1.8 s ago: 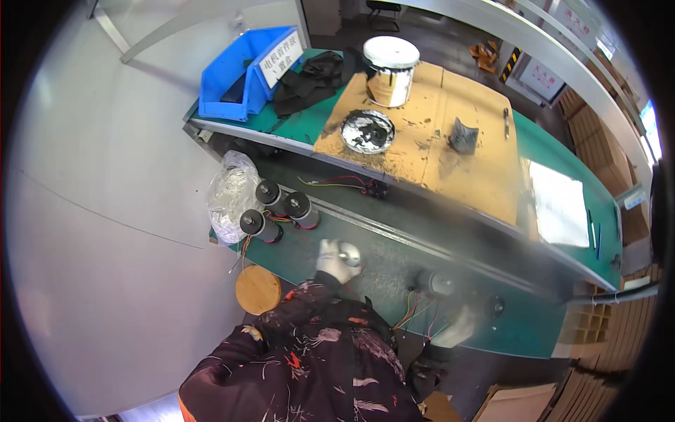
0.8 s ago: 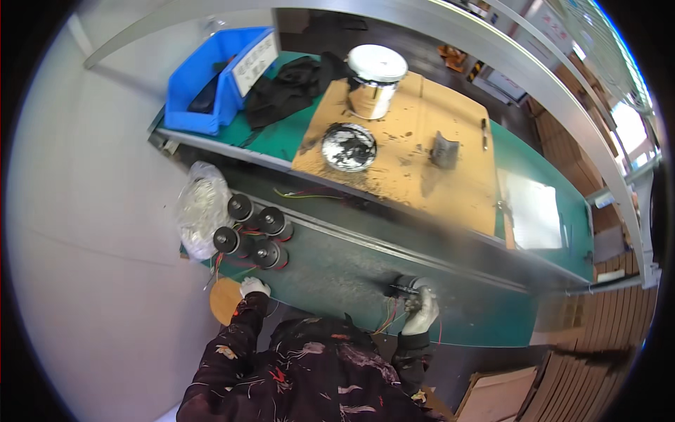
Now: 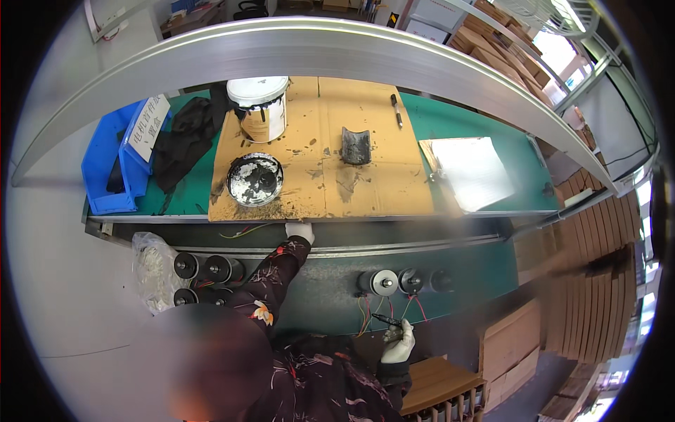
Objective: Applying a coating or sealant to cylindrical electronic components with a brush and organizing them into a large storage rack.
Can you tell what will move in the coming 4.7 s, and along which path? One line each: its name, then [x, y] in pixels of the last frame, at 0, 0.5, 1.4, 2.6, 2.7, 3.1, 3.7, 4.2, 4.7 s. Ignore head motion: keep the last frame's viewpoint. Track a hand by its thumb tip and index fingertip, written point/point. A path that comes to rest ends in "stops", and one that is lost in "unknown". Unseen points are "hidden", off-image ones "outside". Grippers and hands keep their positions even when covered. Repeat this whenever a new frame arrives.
cylindrical motor with wires: hidden [316, 266] [299, 295] [290, 297] stops
black-handled brush: [388, 321] [390, 324] [394, 296] [295, 257] [302, 265] [302, 274] [300, 276] [300, 276] [295, 162]
left hand: [306, 229]/[305, 228] [316, 280]/[308, 257] [310, 303]/[296, 274] [270, 336]/[265, 337] stops
right hand: [409, 323]/[400, 325] [411, 326]/[403, 327] [390, 292]/[390, 292] [298, 243]/[304, 238] [299, 260]/[305, 255] [295, 277]/[299, 273] [294, 279]/[298, 275] [294, 279]/[299, 276] [297, 153]/[303, 150]

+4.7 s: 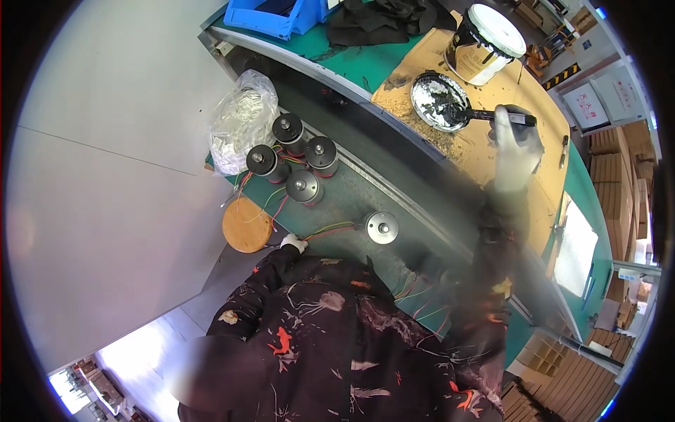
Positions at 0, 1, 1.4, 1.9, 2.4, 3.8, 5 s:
black-handled brush: [494, 116] [485, 103] [492, 104] [491, 106] [485, 105] [412, 212] hidden
left hand: [307, 243]/[300, 241] [307, 244]/[300, 242] [307, 243]/[301, 242] [307, 243]/[300, 241] [308, 244]/[300, 242] [307, 243]/[300, 241] [369, 244]/[362, 211]
right hand: [504, 111]/[505, 113] [485, 96]/[489, 102] [492, 97]/[497, 103] [490, 99]/[494, 106] [484, 98]/[488, 104] [415, 207]/[420, 207] [461, 243]/[457, 245]

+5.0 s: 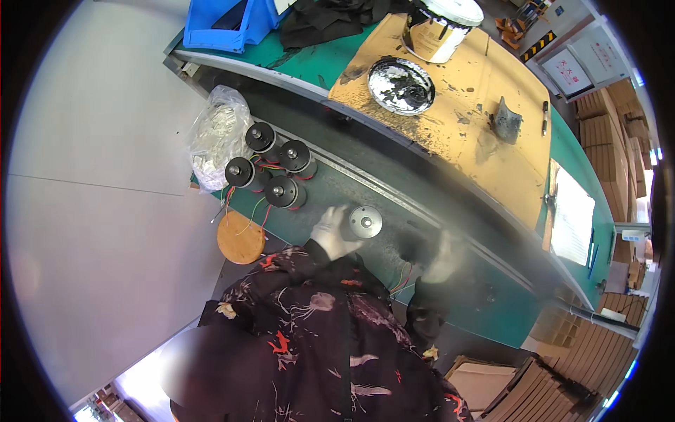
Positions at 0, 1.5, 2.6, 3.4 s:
cylindrical motor with wires: [362, 223] [342, 183] stops
black-handled brush: hidden [483, 121] [463, 259] [463, 261]
left hand: [358, 241]/[347, 208] [299, 224]/[292, 215] [298, 258]/[297, 260] [302, 264]/[302, 264]
right hand: [450, 229]/[446, 231] [485, 118]/[491, 120] [464, 256]/[466, 256] [463, 258]/[465, 259]

